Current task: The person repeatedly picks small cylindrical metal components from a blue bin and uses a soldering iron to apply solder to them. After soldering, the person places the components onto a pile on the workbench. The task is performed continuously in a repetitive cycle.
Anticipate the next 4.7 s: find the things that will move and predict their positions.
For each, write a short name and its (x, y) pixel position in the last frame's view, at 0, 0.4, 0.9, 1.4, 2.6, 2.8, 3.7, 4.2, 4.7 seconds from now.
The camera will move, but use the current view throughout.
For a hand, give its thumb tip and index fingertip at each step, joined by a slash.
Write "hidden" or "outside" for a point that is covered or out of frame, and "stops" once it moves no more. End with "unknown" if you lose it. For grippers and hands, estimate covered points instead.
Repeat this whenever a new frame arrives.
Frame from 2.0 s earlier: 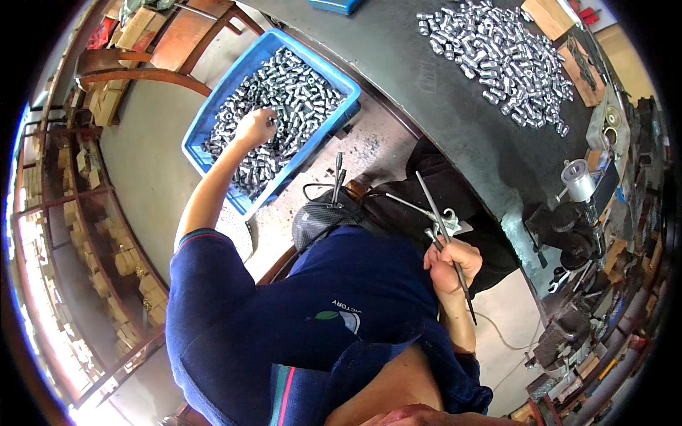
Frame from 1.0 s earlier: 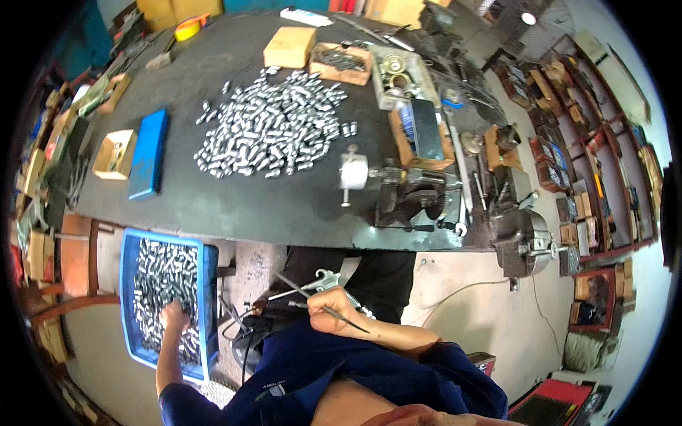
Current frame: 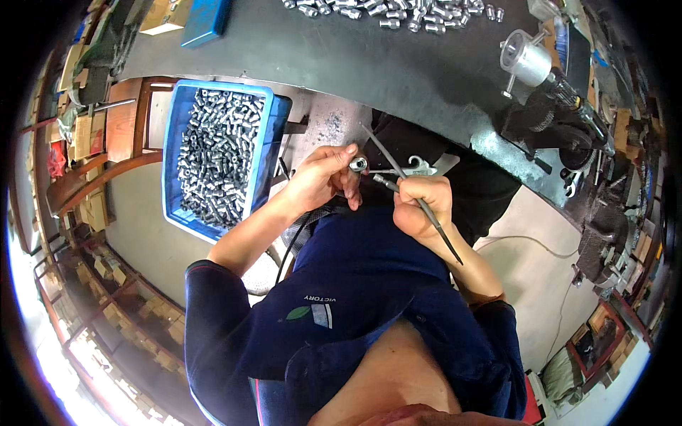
long round metal file: (415, 193) (407, 191) (426, 195) (413, 219) (422, 198) (413, 197) (414, 203) (409, 198) (407, 192)
short metal plug gauge: (387, 183) (383, 180) (400, 186) (386, 221) (407, 199) (399, 198) (391, 202) (380, 185) (382, 181)
small cylindrical metal fitting: (358, 164) (363, 167) (360, 157) (341, 146) hidden hidden hidden hidden hidden
small cylindrical metal fitting: hidden hidden hidden hidden hidden (217, 158) (299, 133) (356, 171) (364, 170)
left hand: (349, 145)/(356, 172) (368, 172)/(371, 163) (366, 167)/(368, 154) (345, 153)/(347, 136) (227, 114)/(219, 98) (224, 163)/(218, 152) (300, 146)/(291, 120) (344, 162)/(362, 171) (371, 180)/(376, 166)
right hand: (395, 204)/(422, 205) (387, 202)/(410, 202) (409, 205)/(427, 211) (408, 236)/(429, 236) (412, 212)/(432, 219) (406, 214)/(426, 219) (402, 216)/(424, 222) (391, 213)/(413, 209) (386, 205)/(407, 204)

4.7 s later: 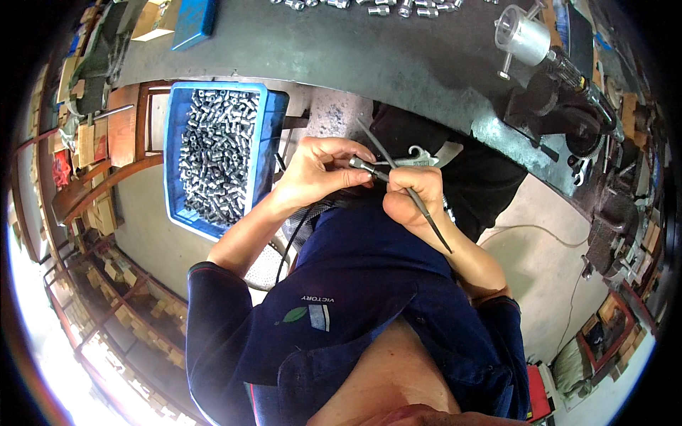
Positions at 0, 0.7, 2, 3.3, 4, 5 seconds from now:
long round metal file: (406, 184) (426, 189) (411, 204) (394, 176) (423, 196) (395, 196)
short metal plug gauge: (379, 175) (399, 180) (377, 202) (359, 170) (394, 186) (365, 190)
small cylindrical metal fitting: (360, 164) (352, 142) (342, 140) (336, 128) hidden hidden
left hand: (367, 173)/(373, 159) (331, 124)/(362, 147) (346, 150)/(347, 131) (337, 136)/(341, 118) outside (235, 174)/(235, 171)
right hand: (385, 199)/(407, 197) (411, 199)/(434, 205) (397, 210)/(418, 217) (375, 187)/(399, 187) (403, 209)/(428, 214) (379, 215)/(402, 215)

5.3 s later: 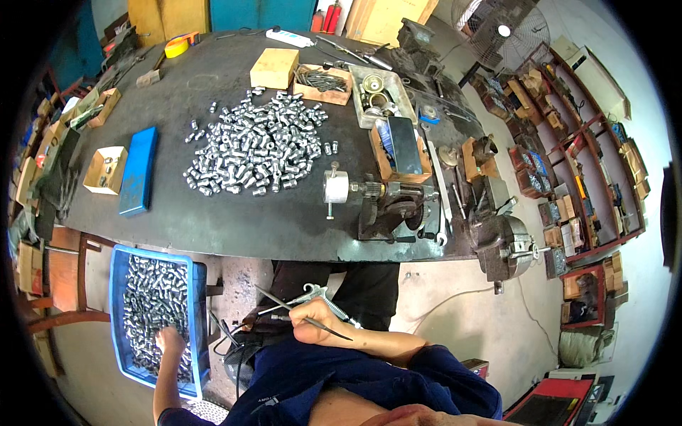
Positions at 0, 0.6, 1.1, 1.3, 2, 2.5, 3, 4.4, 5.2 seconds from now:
long round metal file: (302, 316) (305, 313) (306, 302) (303, 302) (306, 304) (311, 317) (309, 305) (312, 309) (306, 312)
short metal plug gauge: (281, 317) (281, 313) (284, 302) (281, 301) (287, 304) (297, 327) (295, 310) (302, 315) (289, 317)
small cylindrical metal fitting: hidden (198, 289) (257, 296) (259, 297) (268, 299) (248, 289) (248, 271) hidden hidden
left hand: (175, 336)/(175, 336) (191, 295)/(195, 288) (248, 283)/(263, 295) (251, 283)/(264, 298) (275, 303)/(274, 294) (251, 295)/(249, 282) (252, 274)/(251, 262) (174, 333)/(171, 327) (214, 290)/(222, 290)
right hand: (295, 330)/(314, 326) (294, 330)/(313, 322) (295, 316)/(315, 308) (290, 318)/(312, 310) (298, 315)/(314, 311) (314, 331)/(329, 325) (309, 316)/(325, 313) (308, 323)/(325, 321) (302, 323)/(318, 319)

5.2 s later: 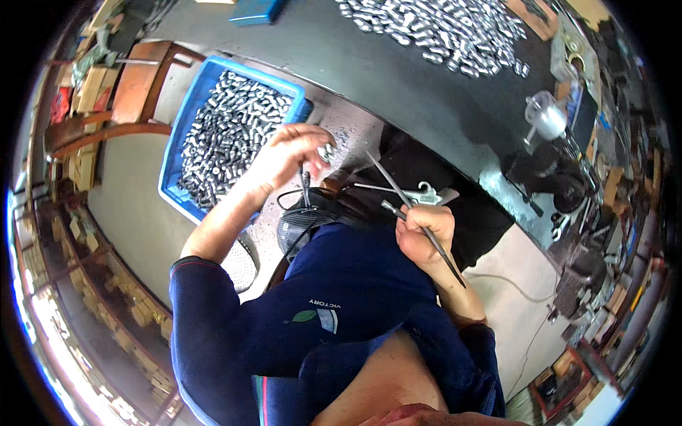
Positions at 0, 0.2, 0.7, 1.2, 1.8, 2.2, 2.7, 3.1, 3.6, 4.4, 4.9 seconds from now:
long round metal file: (418, 217) (424, 211) (417, 204) (420, 206) (418, 220) (430, 205) (441, 222) (422, 213) (422, 214) (421, 211) (412, 208)
short metal plug gauge: (395, 211) (398, 199) (396, 187) (399, 192) (391, 215) (412, 203) (425, 219) (408, 214) (407, 211) (397, 199) (392, 194)
small cylindrical metal fitting: (325, 152) (364, 166) (381, 177) (384, 174) (360, 153) (374, 129) hidden hidden hidden hidden hidden
small cylindrical metal fitting: hidden hidden hidden hidden hidden hidden hidden hidden hidden (364, 174) (377, 181)
left hand: (321, 136)/(329, 140) (356, 148)/(362, 160) (380, 177)/(380, 167) (392, 181)/(393, 176) (359, 160)/(367, 145) (374, 135)/(383, 122) (420, 7)/outside (233, 141)/(239, 126) (248, 154)/(247, 149) (364, 156)/(369, 174) (386, 182)/(386, 178)
right hand: (405, 226)/(425, 234) (402, 219)/(427, 224) (390, 212)/(414, 214) (403, 208)/(416, 218) (401, 231)/(423, 235) (418, 213)/(434, 227) (430, 225)/(441, 243) (410, 229)/(430, 237) (408, 223)/(427, 234) (404, 219)/(427, 223) (391, 217)/(412, 219)

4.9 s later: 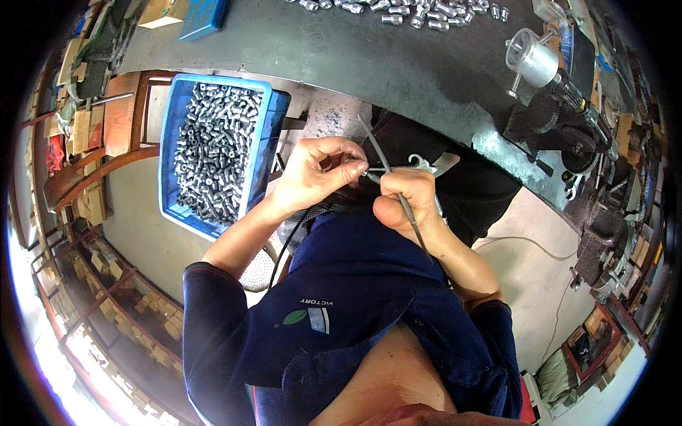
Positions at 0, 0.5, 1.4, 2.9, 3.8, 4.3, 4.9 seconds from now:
long round metal file: (397, 189) (420, 198) (383, 186) (392, 174) (420, 199) (441, 181) (427, 197)
short metal plug gauge: (373, 177) (393, 195) (348, 183) (356, 164) (390, 203) (417, 179) (414, 199)
small cylindrical metal fitting: (355, 165) (331, 139) (314, 138) (344, 136) (332, 96) (344, 76) hidden
left hand: (363, 165)/(365, 161) (337, 147)/(337, 134) (319, 147)/(319, 131) (344, 149)/(351, 130) (335, 105)/(337, 86) (347, 81)/(353, 66) (304, 3)/outside
right hand: (375, 202)/(400, 200) (408, 209)/(429, 216) (370, 204)/(392, 202) (369, 182)/(383, 190) (413, 225)/(437, 226) (421, 187)/(442, 205) (413, 210)/(432, 223)

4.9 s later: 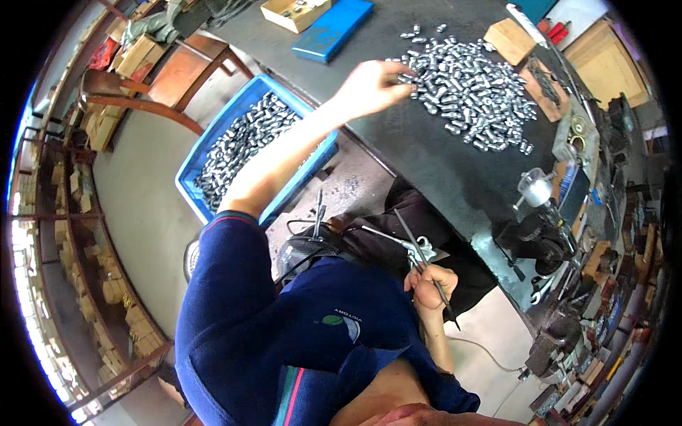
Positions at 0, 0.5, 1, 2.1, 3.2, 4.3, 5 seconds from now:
long round metal file: (427, 266) (417, 260) (414, 261) (412, 253) (410, 270) (416, 271) (420, 263)
short metal plug gauge: (417, 265) (405, 256) (401, 257) (395, 234) (386, 262) (398, 260) (407, 260)
small cylindrical metal fitting: hidden hidden (257, 149) (381, 222) (371, 207) (466, 88) hidden
left hand: (399, 87)/(401, 72) (253, 157)/(257, 147) (263, 155)/(262, 148) (387, 218)/(384, 225) (369, 216)/(379, 203) (466, 103)/(469, 86) (253, 165)/(257, 155)
right hand: (416, 272)/(424, 288) (406, 267)/(415, 278) (404, 267)/(413, 279) (393, 255)/(412, 260) (394, 274)/(413, 280) (400, 275)/(413, 286) (407, 270)/(419, 280)

